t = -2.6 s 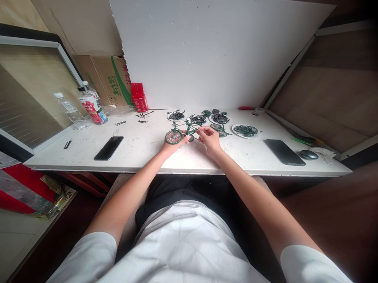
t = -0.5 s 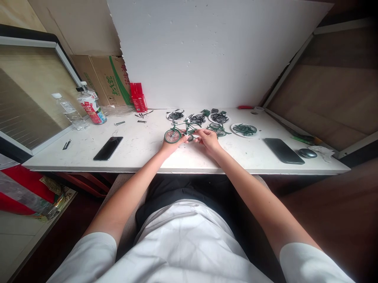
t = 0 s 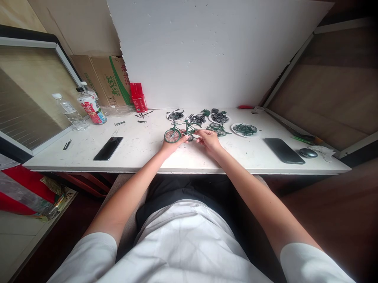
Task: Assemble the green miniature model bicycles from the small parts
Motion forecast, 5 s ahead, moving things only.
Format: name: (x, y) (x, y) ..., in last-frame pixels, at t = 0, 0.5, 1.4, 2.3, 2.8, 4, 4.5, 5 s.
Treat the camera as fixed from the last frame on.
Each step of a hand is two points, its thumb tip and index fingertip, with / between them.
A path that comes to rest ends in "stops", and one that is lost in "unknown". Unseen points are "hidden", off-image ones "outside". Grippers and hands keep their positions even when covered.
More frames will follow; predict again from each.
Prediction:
green miniature bicycle frame with front wheel: (181, 130) (180, 130) (178, 131) (178, 131) (176, 129) stops
miniature spoked bicycle wheel: (190, 137) (190, 137) (190, 137) (190, 137) (190, 137) (186, 135) (189, 134) (192, 128)
left hand: (189, 136)/(186, 132) (187, 134)/(186, 134) (185, 130)/(183, 133) (183, 130)/(181, 131) (180, 127)/(178, 130) (184, 132)/(180, 127) (182, 129)/(177, 128) (181, 128)/(176, 131)
right hand: (195, 130)/(195, 132) (193, 129)/(193, 132) (188, 135)/(190, 132) (187, 136)/(188, 132) (192, 132)/(192, 132) (190, 138)/(187, 135) (195, 130)/(191, 131) (201, 129)/(196, 126)

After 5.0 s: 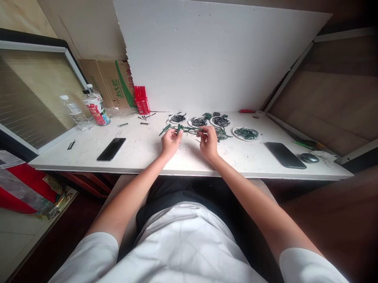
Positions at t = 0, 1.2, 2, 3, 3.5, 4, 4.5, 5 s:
left hand: (183, 131)/(179, 133) (185, 132)/(182, 135) stops
right hand: (203, 132)/(198, 129) (196, 134)/(194, 133) (196, 135)/(194, 135) (195, 134)/(193, 135) (196, 134)/(195, 134) (196, 134)/(196, 135) (195, 135)/(195, 135) (195, 138)/(192, 135)

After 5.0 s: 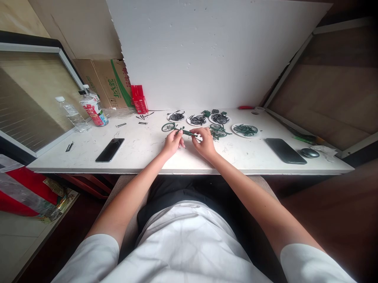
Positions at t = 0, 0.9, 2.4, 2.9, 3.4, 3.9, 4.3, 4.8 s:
miniature spoked bicycle wheel: (191, 134) (187, 128) (189, 135) stops

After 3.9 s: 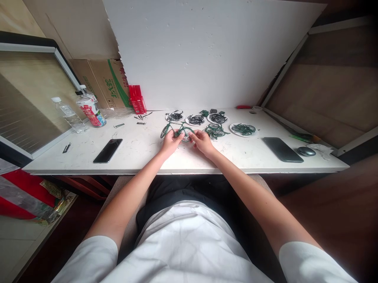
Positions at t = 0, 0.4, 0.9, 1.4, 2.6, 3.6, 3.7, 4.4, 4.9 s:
green miniature bicycle frame with front wheel: (177, 130) (176, 130) (177, 131) (177, 131) (176, 131) (159, 128) stops
miniature spoked bicycle wheel: (186, 135) (186, 135) (186, 135) (186, 135) (187, 134) (167, 127) (169, 128) stops
left hand: (185, 133)/(180, 132) (184, 134)/(181, 133) (184, 133)/(181, 133) (185, 134)/(182, 133) (185, 133)/(183, 132) (167, 126)/(164, 129) (168, 126)/(165, 129) stops
right hand: (188, 132)/(191, 138) (188, 132)/(191, 137) (188, 132)/(192, 137) (189, 132)/(191, 134) (186, 136)/(191, 130) (181, 150)/(178, 141) (179, 150)/(177, 140) (177, 148)/(173, 142) (177, 148)/(175, 144)

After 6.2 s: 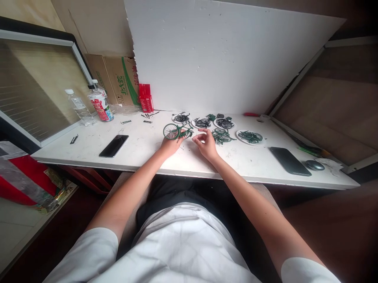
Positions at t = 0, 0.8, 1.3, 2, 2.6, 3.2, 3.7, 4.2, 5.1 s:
miniature spoked bicycle wheel: (188, 130) (191, 132) stops
right hand: (193, 138)/(199, 132) (195, 138)/(200, 134) (194, 137)/(203, 136) (195, 136)/(205, 136) (194, 136)/(203, 139) (191, 138)/(200, 134) (192, 137)/(200, 133) (192, 138)/(199, 133) (192, 137)/(196, 134)

